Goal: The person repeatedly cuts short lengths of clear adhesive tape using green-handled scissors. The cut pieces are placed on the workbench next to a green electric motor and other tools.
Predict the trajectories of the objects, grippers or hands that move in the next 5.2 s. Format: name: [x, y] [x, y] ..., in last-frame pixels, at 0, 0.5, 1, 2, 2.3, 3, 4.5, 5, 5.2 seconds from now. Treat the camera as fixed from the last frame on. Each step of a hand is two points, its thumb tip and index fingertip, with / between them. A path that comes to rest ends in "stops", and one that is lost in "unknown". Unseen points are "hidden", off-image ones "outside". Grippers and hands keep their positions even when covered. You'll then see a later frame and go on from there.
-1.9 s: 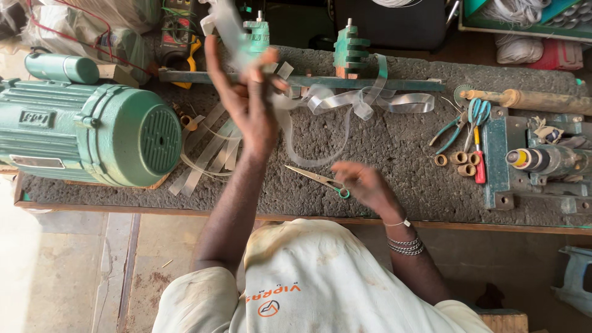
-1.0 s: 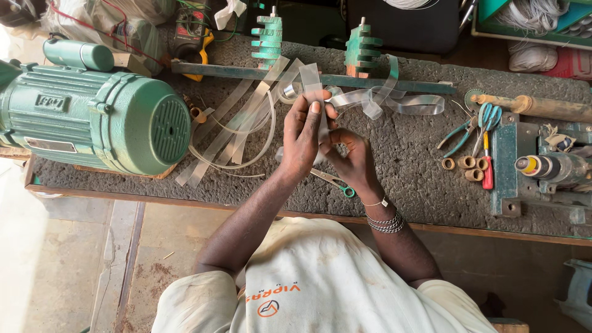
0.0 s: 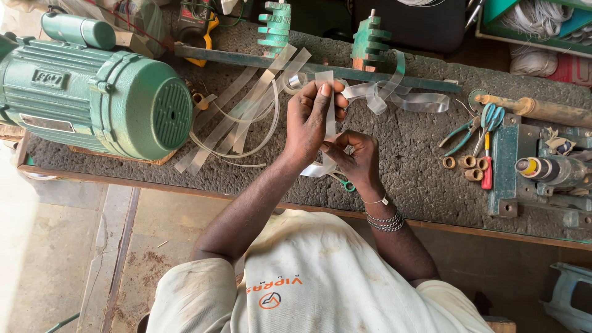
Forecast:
green-handled scissors: [339, 179] [339, 179] [339, 179] [339, 179] [339, 179] [331, 167] [347, 149] [341, 157] [336, 151]
clear tape measuring strip: [329, 116] [328, 116] [293, 96] [291, 126] [254, 143] [267, 138] [247, 143] [275, 125] [252, 127]
cut clear tape piece: hidden hidden hidden hidden hidden hidden hidden [307, 123] [258, 122]
left hand: [327, 87]/[341, 90] [326, 88]/[339, 93] [234, 43]/[247, 41] [176, 53]/[173, 27] [328, 147]/[331, 144] [307, 116]/[306, 132] [317, 127]/[311, 144] [298, 115]/[299, 127] [271, 80]/[276, 87]
right hand: [322, 146]/[332, 151] [318, 149]/[331, 150] [346, 143]/[341, 141] [350, 136]/[348, 134] [339, 142]/[337, 138] [350, 186]/[350, 172] [348, 196]/[339, 182] [340, 190]/[341, 180] [349, 172]/[346, 161]

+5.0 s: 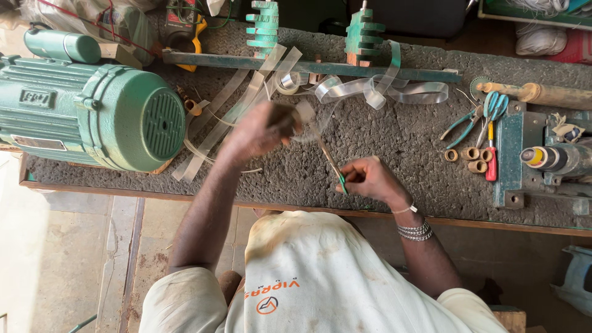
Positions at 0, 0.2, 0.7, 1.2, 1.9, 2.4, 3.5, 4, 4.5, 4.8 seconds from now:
green-handled scissors: [332, 164] [327, 157] [317, 180] [317, 180] [317, 180] [317, 180] [317, 180] [317, 180] [328, 158] [343, 167]
long curled clear tape: [368, 89] [368, 89] [360, 88] [353, 87] [366, 89] [360, 92] [357, 101] [358, 96] [353, 93] [347, 89]
clear tape measuring strip: [268, 128] [245, 131] [210, 49] [315, 79] [325, 110] [324, 112] [302, 131] [250, 152] [266, 141] hidden
cut clear tape piece: [301, 125] [250, 126] [241, 104] [241, 104] [241, 104] [241, 104] hidden hidden hidden hidden
left hand: [291, 117]/[293, 128] [262, 81]/[267, 88] [213, 44]/[209, 57] [335, 120]/[345, 115] [321, 88]/[340, 89] [320, 88]/[338, 93] [231, 86]/[232, 30] [324, 136]/[320, 144] [301, 112]/[297, 128] [297, 105]/[293, 124]
right hand: [339, 189]/[341, 179] [348, 169]/[344, 159] [303, 117]/[304, 120] [322, 137]/[322, 128] [322, 140]/[320, 137] [320, 141]/[320, 137] [355, 144]/[353, 140] [347, 135]/[349, 130] [347, 170]/[348, 157] [363, 187]/[365, 184]

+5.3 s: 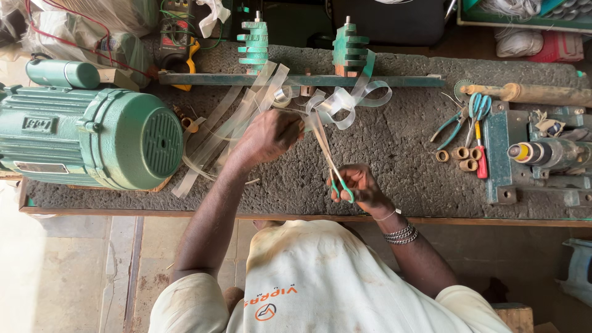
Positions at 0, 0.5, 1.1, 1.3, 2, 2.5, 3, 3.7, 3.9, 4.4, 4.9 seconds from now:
green-handled scissors: [330, 162] [331, 160] [330, 160] [329, 167] [323, 181] stops
long curled clear tape: [343, 101] [344, 101] [343, 101] [342, 104] [339, 106] [420, 156] [394, 145] [337, 120] [336, 120] [328, 125] [336, 143]
clear tape measuring strip: hidden hidden hidden [258, 161] [219, 77] hidden hidden [321, 124] [320, 123] [313, 127] [269, 112]
cut clear tape piece: hidden hidden hidden [294, 123] [228, 101] stops
left hand: [300, 122]/[297, 135] [304, 124]/[298, 138] [305, 124]/[302, 140] [296, 122]/[296, 137] [220, 75]/[216, 82] [337, 101]/[347, 86] [388, 156]/[414, 128] [313, 103]/[331, 101] [314, 102]/[332, 102] [300, 93]/[318, 100] [195, 63]/[208, 62]
right hand: [345, 195]/[332, 186] [344, 189]/[331, 180] [344, 190]/[335, 178] [334, 189]/[333, 179] [335, 136]/[330, 128] [405, 178]/[402, 175] [386, 177]/[384, 178] [322, 153]/[323, 153] [319, 156]/[322, 154] [317, 156]/[319, 151] [341, 157]/[339, 153]

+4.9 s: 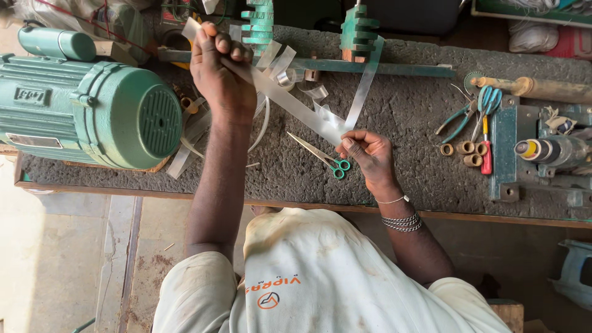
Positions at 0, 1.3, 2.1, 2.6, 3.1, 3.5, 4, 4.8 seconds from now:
green-handled scissors: [323, 156] [323, 156] [334, 162] [337, 170] [335, 163] [335, 164] [328, 156] [332, 162]
long curled clear tape: [342, 125] [331, 113] [323, 108] [326, 106] [327, 109] [325, 109] [320, 101] [340, 89]
clear tape measuring strip: [273, 91] [245, 147] [245, 146] [243, 146] [240, 150] [240, 150] [244, 108] [224, 82]
left hand: [197, 33]/[212, 33] [329, 150]/[324, 155] [302, 122]/[298, 139] [306, 121]/[300, 140] [311, 131]/[305, 147] [310, 132]/[304, 149] [238, 69]/[239, 73] [210, 68]/[219, 69]
right hand: [345, 142]/[343, 138] [333, 146]/[332, 139] [361, 172]/[363, 169] [354, 209]/[339, 195] [347, 196]/[337, 185] [348, 197]/[339, 185] [348, 167]/[345, 158] [350, 107]/[368, 77]

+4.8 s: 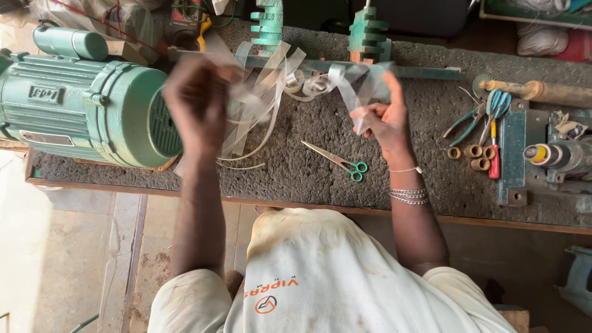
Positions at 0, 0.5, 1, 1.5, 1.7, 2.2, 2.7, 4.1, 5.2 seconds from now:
long curled clear tape: [350, 91] [343, 97] [343, 103] [347, 93] [331, 106] [329, 114] [327, 116] [339, 105] [337, 104]
clear tape measuring strip: [236, 83] [348, 140] [314, 114] [340, 131] [315, 103] [326, 105] [325, 107] [276, 96] [261, 101]
left hand: [223, 69]/[231, 70] [339, 113]/[346, 112] [298, 92]/[303, 95] [343, 94]/[352, 91] [308, 82]/[298, 56] [323, 87]/[340, 79] [322, 81]/[338, 82] [195, 51]/[208, 50] [170, 64]/[180, 49]
right hand: [359, 109]/[378, 79] [352, 131]/[354, 123] [470, 127]/[481, 123] [330, 155]/[329, 150] [333, 160]/[327, 152] [330, 138]/[329, 142] [329, 146]/[330, 147] [349, 143]/[346, 138] [350, 137]/[348, 134]

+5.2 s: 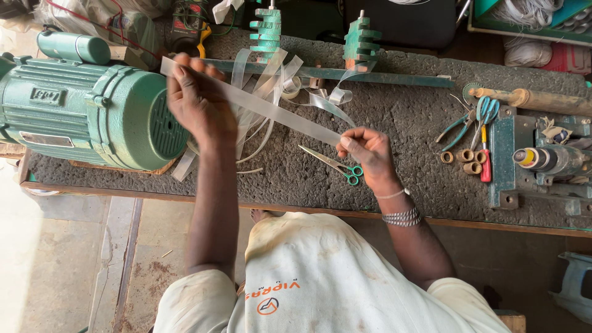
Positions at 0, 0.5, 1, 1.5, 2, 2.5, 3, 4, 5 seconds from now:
green-handled scissors: [335, 165] [335, 165] [338, 161] [358, 174] [342, 167] [338, 163] [336, 165] [329, 158] hidden
long curled clear tape: [333, 108] [326, 97] [334, 97] [332, 97] [331, 99] [332, 100] [330, 99] [318, 102] [331, 105]
clear tape measuring strip: [259, 105] [249, 152] [240, 148] [240, 148] [240, 149] [241, 150] [240, 151] [243, 55] [334, 119]
left hand: [172, 68]/[181, 54] [334, 150]/[333, 152] [305, 119]/[304, 135] [300, 117]/[297, 135] [310, 127]/[304, 144] [314, 132]/[307, 148] [312, 131]/[306, 149] [244, 55]/[237, 68] [337, 94]/[352, 87]
right hand: [345, 141]/[343, 138] [340, 145]/[338, 140] [351, 170]/[353, 164] [373, 194]/[372, 187] [356, 200]/[339, 189] [351, 196]/[337, 184] [348, 197]/[340, 184] [325, 120]/[326, 127] [334, 142]/[330, 140]

